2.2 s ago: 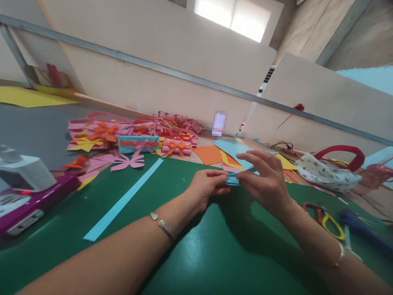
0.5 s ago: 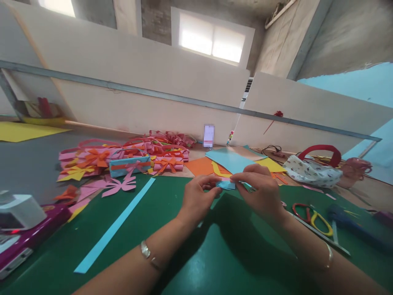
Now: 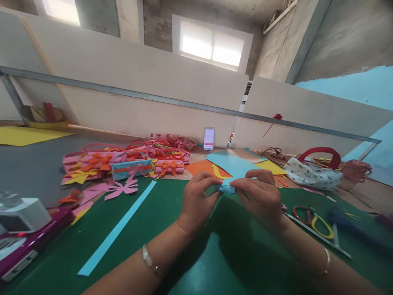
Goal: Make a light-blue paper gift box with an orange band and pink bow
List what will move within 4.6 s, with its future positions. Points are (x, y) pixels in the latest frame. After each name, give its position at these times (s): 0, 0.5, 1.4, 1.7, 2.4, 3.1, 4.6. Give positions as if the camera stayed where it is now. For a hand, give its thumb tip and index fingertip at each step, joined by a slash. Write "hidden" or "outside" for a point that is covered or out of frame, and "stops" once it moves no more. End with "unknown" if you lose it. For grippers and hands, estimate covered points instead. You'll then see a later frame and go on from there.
folded light-blue paper box: (227, 188) (227, 188) (230, 192) (231, 191) (240, 196) (232, 196) (220, 204)
left hand: (220, 192)/(224, 185) (219, 189)/(224, 181) (231, 194)/(226, 174) (222, 194)/(229, 172) (244, 196)/(243, 193) (228, 191)/(235, 187) (221, 192)/(226, 195)
right hand: (237, 183)/(232, 186) (239, 183)/(234, 185) (237, 184)/(238, 177) (242, 181)/(239, 176) (240, 183)/(239, 171) (238, 181)/(235, 173) (224, 189)/(221, 170)

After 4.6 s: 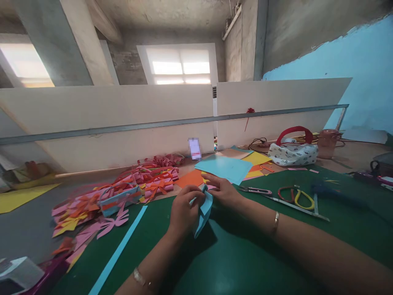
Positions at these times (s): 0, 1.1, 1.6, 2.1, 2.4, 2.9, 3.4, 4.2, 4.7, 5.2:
folded light-blue paper box: (204, 209) (199, 191) (200, 193) (200, 194) (201, 193) (197, 188) (207, 191) (208, 194) (210, 196) (210, 197)
dark blue hot glue gun: (328, 192) (328, 192) (328, 192) (328, 192) (328, 192) (328, 192) (328, 192) (283, 212) (246, 228) (242, 230)
left hand: (202, 197)/(207, 199) (195, 189)/(195, 193) (196, 196)/(199, 184) (197, 193)/(199, 188) (195, 194)/(198, 186) (196, 193)/(195, 176) (203, 197)/(200, 184) (203, 200)/(197, 173) (202, 202)/(200, 175) (199, 203)/(205, 178)
right hand: (206, 193)/(200, 177) (211, 185)/(206, 185) (210, 185)/(208, 191) (214, 183)/(209, 190) (210, 188)/(209, 190) (208, 192)/(205, 191) (219, 190)/(219, 189) unknown

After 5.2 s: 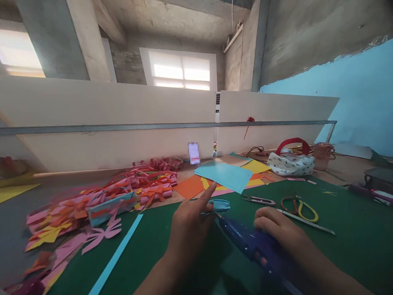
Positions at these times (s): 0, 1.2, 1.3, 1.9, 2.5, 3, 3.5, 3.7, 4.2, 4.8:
folded light-blue paper box: (219, 206) (218, 208) (218, 209) (220, 209) (216, 201) (219, 205) (220, 212) (219, 210) (222, 214) (222, 212)
dark blue hot glue gun: (254, 244) (255, 244) (256, 245) (301, 194) (317, 202) stops
left hand: (206, 213)/(215, 186) (207, 214)/(217, 192) (207, 214)/(218, 194) (210, 215)/(216, 190) (208, 207)/(202, 182) (210, 210)/(206, 183) (214, 208)/(206, 187) (213, 209)/(207, 187) (217, 215)/(214, 189) (219, 215)/(216, 194)
right hand: (267, 245)/(260, 241) (278, 239)/(269, 240) (280, 237)/(271, 241) (302, 202)/(299, 197) (235, 202)/(229, 201) (235, 202)/(232, 208) (237, 204)/(233, 210) (235, 209)/(231, 208) (236, 210)/(234, 215) (228, 212)/(231, 217)

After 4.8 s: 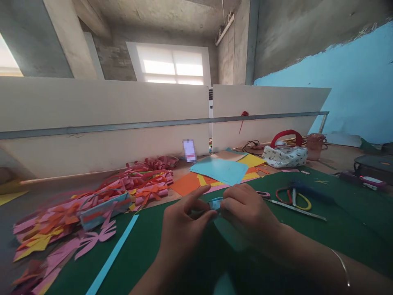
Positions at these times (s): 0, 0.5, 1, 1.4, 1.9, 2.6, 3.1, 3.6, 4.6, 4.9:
folded light-blue paper box: (216, 207) (204, 203) (203, 207) (205, 209) (205, 204) (195, 184) (201, 188) (202, 197) (217, 234) (218, 236)
left hand: (213, 211)/(210, 190) (205, 204)/(201, 181) (200, 210)/(195, 176) (200, 212)/(199, 175) (202, 209)/(195, 172) (201, 196)/(201, 191) (199, 199)/(202, 194) (202, 199)/(203, 203) (211, 208)/(207, 221) (210, 210)/(213, 212)
right hand: (222, 207)/(225, 212) (211, 195)/(215, 201) (214, 199)/(216, 204) (210, 212)/(201, 192) (210, 207)/(202, 195) (206, 204)/(202, 194) (213, 196)/(208, 182) (211, 202)/(207, 190) (215, 202)/(206, 202) (215, 204)/(205, 209)

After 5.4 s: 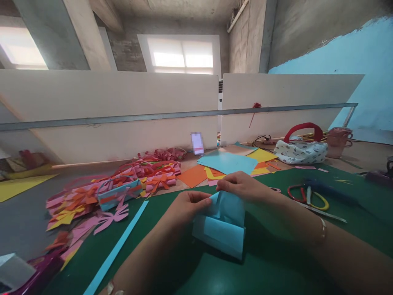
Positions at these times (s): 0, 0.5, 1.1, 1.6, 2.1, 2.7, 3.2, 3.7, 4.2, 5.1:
folded light-blue paper box: (221, 224) (223, 229) (213, 198) (214, 219) (214, 223) (212, 225) (213, 230) (209, 236) (212, 207) (213, 214)
left hand: (215, 200)/(214, 200) (217, 202)/(217, 206) (203, 189)/(203, 189) (207, 190)/(209, 190) (205, 196)/(210, 190) (212, 194)/(209, 193) (213, 195)/(212, 197) (212, 199)/(214, 201) (201, 180)/(205, 193) (213, 198)/(210, 203)
right hand: (216, 184)/(217, 195) (216, 196)/(221, 204) (218, 178)/(218, 177) (216, 191)/(207, 188) (216, 192)/(209, 194) (215, 188)/(214, 194) (214, 198)/(220, 206) (210, 200)/(216, 207) (219, 184)/(220, 189) (215, 184)/(213, 183)

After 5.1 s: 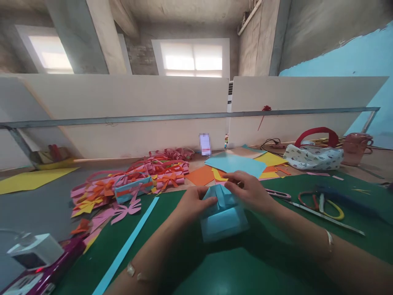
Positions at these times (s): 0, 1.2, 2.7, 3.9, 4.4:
folded light-blue paper box: (222, 214) (222, 215) (225, 216) (219, 188) (220, 188)
left hand: (223, 198)/(220, 203) (216, 196)/(226, 192) (222, 196)/(218, 201) (208, 186)/(212, 184) (213, 188)/(215, 185)
right hand: (225, 185)/(223, 184) (226, 193)/(224, 191) (228, 195)/(219, 196) (231, 183)/(220, 181) (226, 188)/(220, 183)

